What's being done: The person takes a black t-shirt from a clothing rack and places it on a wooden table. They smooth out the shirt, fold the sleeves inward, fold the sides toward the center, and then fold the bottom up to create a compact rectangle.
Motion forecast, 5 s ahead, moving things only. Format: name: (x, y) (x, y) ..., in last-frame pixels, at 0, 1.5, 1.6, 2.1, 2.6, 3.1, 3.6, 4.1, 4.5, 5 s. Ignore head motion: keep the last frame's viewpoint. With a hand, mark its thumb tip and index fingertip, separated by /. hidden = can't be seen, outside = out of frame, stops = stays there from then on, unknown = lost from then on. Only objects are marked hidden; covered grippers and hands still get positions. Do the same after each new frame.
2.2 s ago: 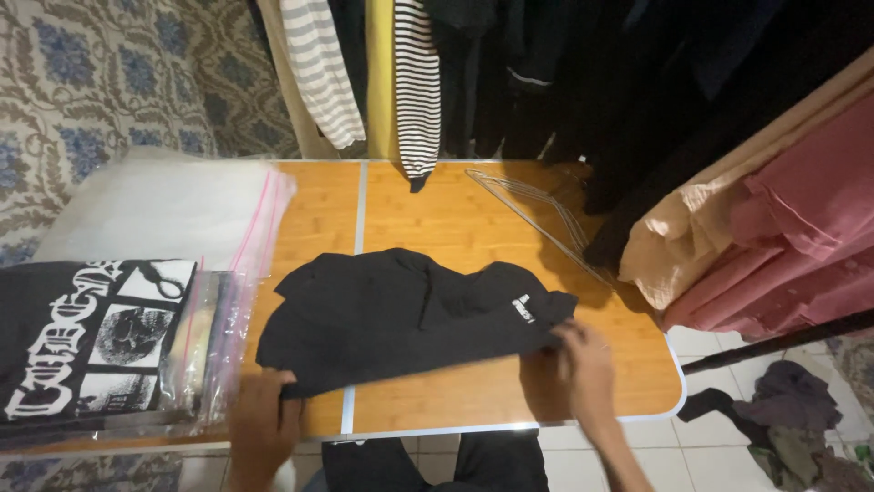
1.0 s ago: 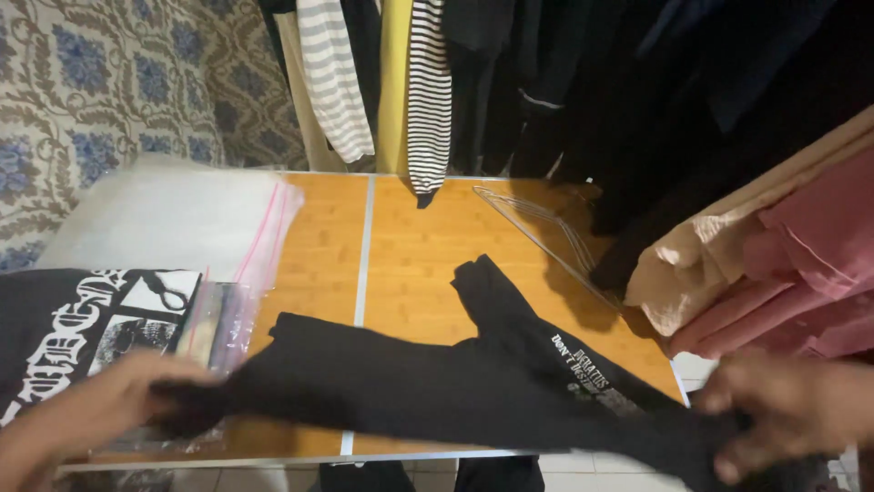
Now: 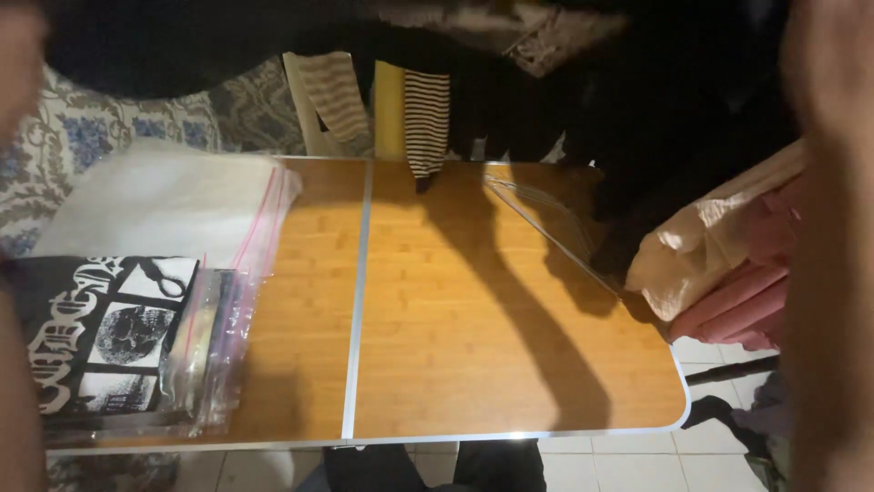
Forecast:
black t-shirt with white lettering: (410, 21) (420, 278) (419, 277) (414, 277) (415, 282) (418, 277) (426, 281) (423, 276) (426, 279) (426, 283)
left hand: (75, 99)/(112, 61) (270, 407)/(283, 378) (269, 410)/(282, 380) (247, 414)/(261, 385) (277, 410)/(282, 389) (272, 414)/(281, 389) (275, 421)/(281, 398) (269, 417)/(278, 392) (263, 419)/(272, 393) (259, 422)/(271, 399)
right hand: (764, 39)/(764, 30) (584, 419)/(598, 415) (594, 409)/(599, 405) (583, 439)/(586, 455) (580, 302)/(588, 312) (605, 290)/(608, 292) (545, 440)/(560, 400) (627, 440)/(610, 422) (554, 458)/(588, 406) (613, 458)/(615, 433)

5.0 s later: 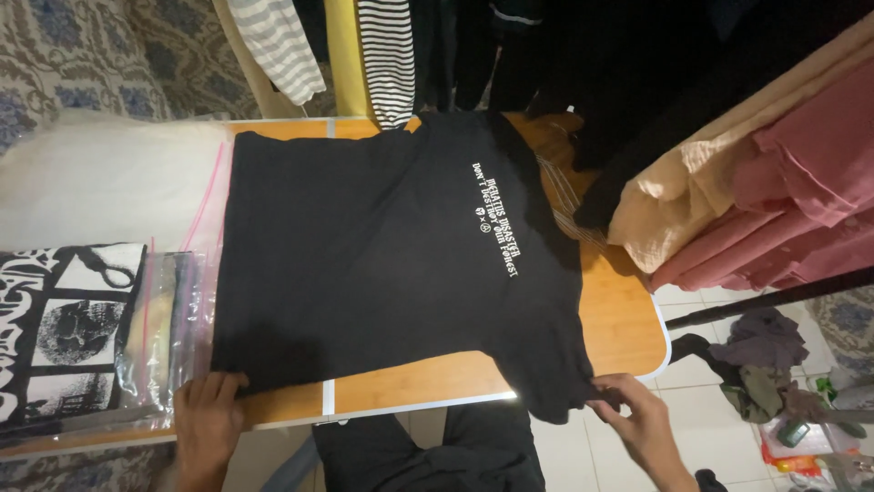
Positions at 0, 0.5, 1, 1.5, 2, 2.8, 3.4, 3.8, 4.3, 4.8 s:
black t-shirt with white lettering: (396, 247) (399, 256) (395, 262) (388, 261) (394, 260) (393, 270) (401, 270) (392, 263) stops
left hand: (231, 403)/(241, 379) (235, 410)/(238, 387) (229, 418)/(232, 392) (238, 430)/(225, 393) (282, 359)/(253, 327) (293, 355)/(256, 329) (319, 193)/(297, 166) (306, 183)/(274, 163) (300, 185)/(275, 159) (299, 363)/(276, 329)
right hand: (591, 408)/(593, 385) (591, 423)/(587, 413) (608, 406)/(605, 395) (606, 350)/(612, 348) (581, 267)/(592, 272) (569, 269)/(586, 267) (433, 229)/(447, 196) (455, 179)/(469, 157) (468, 184)/(481, 157) (507, 360)/(529, 311)

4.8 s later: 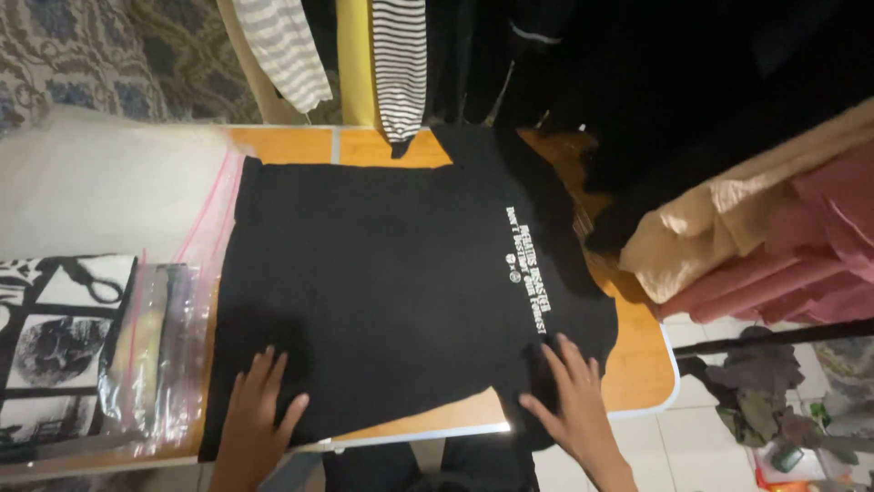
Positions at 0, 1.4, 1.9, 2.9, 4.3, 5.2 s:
black t-shirt with white lettering: (407, 287) (421, 290) (422, 295) (417, 279) (419, 269) (414, 269)
left hand: (303, 391)/(279, 354) (244, 455)/(262, 429) (223, 458)/(237, 438) (216, 372)/(219, 358) (318, 358)/(279, 323) (578, 301)/(564, 257)
right hand: (523, 396)/(547, 345) (617, 457)/(614, 455) (619, 461)/(644, 426) (648, 320)/(634, 310) (619, 336)/(629, 337) (618, 347)/(628, 338)

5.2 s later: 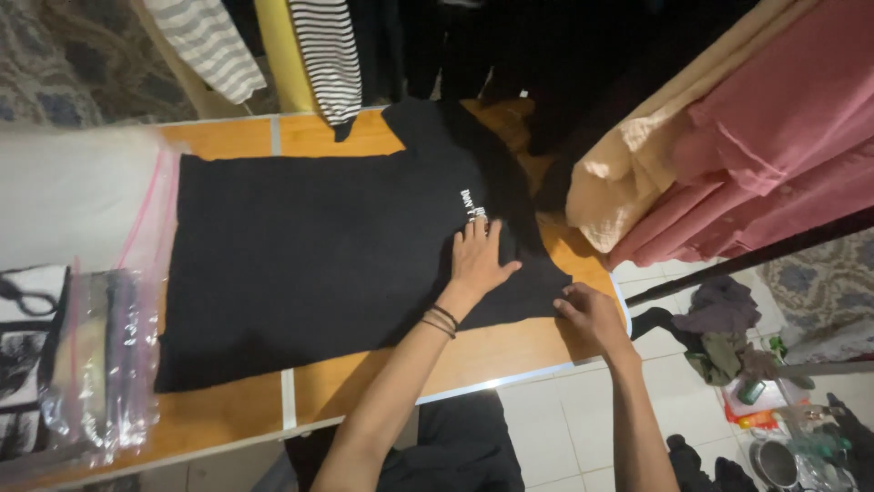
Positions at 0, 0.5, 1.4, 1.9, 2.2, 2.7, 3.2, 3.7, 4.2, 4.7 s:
left hand: (514, 262)/(497, 222) (441, 209)/(436, 206) (421, 226)/(419, 205) (257, 333)/(242, 303) (249, 332)/(231, 298) (313, 340)/(299, 304) (242, 336)/(218, 304) (230, 335)/(217, 322) (189, 339)/(188, 327) (410, 263)/(386, 251)
right hand: (558, 302)/(567, 293) (555, 304)/(565, 301) (556, 307)/(565, 301) (442, 310)/(447, 272) (445, 318)/(453, 278) (392, 350)/(403, 307) (465, 331)/(479, 294) (539, 290)/(553, 271) (545, 291)/(558, 295) (500, 238)/(509, 220)

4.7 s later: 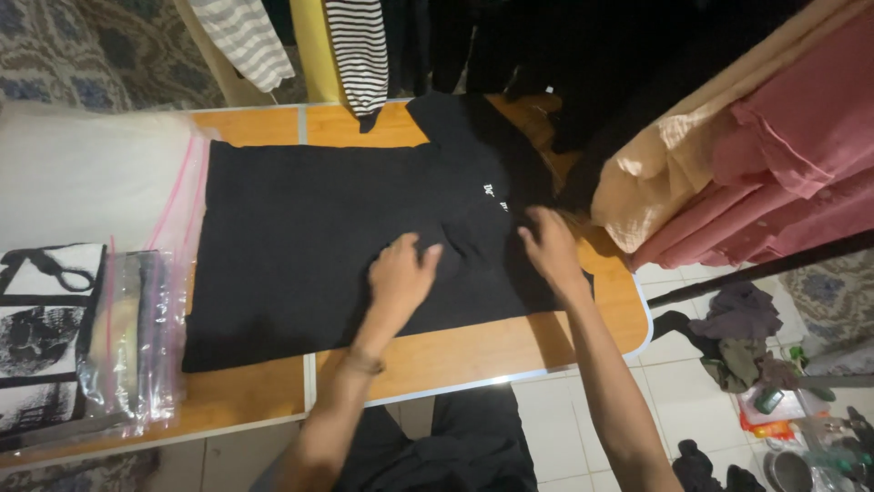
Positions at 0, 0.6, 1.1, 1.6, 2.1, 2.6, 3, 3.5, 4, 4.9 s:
black t-shirt with white lettering: (385, 246) (383, 245) (381, 249) (383, 250) (381, 251) (381, 243) (372, 240) (366, 248) (359, 252) (380, 264)
left hand: (432, 252)/(409, 240) (452, 217)/(441, 205) (454, 227)/(442, 202) (467, 254)/(473, 247) (462, 304)/(484, 288) (319, 207)/(322, 190) (249, 159)/(243, 133) (243, 151)/(233, 149) (236, 159)/(218, 161) (216, 257)/(215, 237)
right hand: (523, 231)/(532, 212) (501, 220)/(511, 213) (502, 217)/(506, 207) (536, 245)/(530, 237) (544, 294)/(532, 275) (516, 236)/(521, 229) (461, 134)/(463, 111) (440, 116)/(432, 88) (439, 111)/(438, 94) (527, 189)/(530, 173)

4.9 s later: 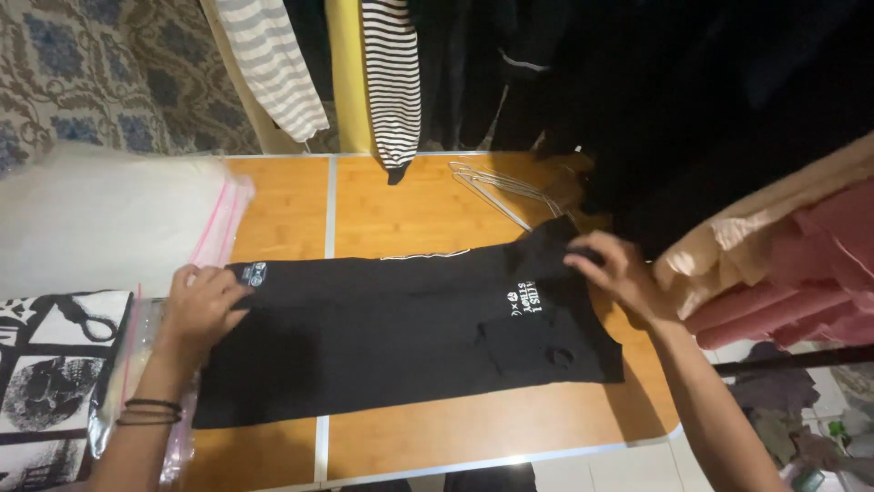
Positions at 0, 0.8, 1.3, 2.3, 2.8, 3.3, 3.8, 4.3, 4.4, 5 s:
left hand: (248, 311)/(249, 290) (254, 344)/(260, 318) (259, 294)/(222, 298) (235, 281)/(214, 280) (256, 291)/(241, 264) (319, 325)/(308, 286) (306, 318)/(309, 290) (378, 289)/(366, 257) (380, 290)/(365, 256) (371, 291)/(348, 257)
right hand: (571, 258)/(576, 241) (568, 273)/(582, 260) (571, 227)/(564, 236) (572, 234)/(575, 230) (600, 218)/(596, 199) (569, 253)/(580, 253) (577, 261)/(585, 265) (469, 283)/(475, 248) (487, 277)/(500, 241) (535, 260)/(575, 238)

